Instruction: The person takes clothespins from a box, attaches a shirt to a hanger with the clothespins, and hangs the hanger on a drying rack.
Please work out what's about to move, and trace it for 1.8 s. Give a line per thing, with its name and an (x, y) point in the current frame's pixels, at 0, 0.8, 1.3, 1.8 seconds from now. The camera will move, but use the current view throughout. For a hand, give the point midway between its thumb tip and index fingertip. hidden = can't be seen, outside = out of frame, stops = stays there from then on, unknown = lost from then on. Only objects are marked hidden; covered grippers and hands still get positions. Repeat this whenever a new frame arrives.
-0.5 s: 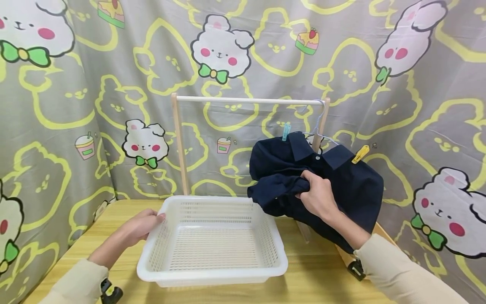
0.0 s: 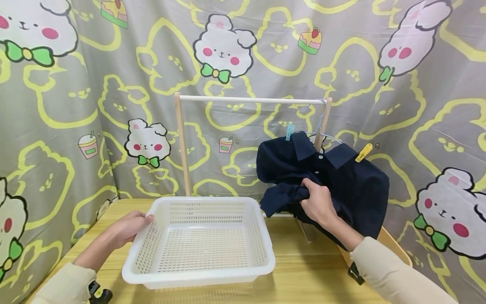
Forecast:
navy button-up shirt: (325, 187) (322, 194) stops
right hand: (305, 197) (290, 222) (286, 229) (285, 233)

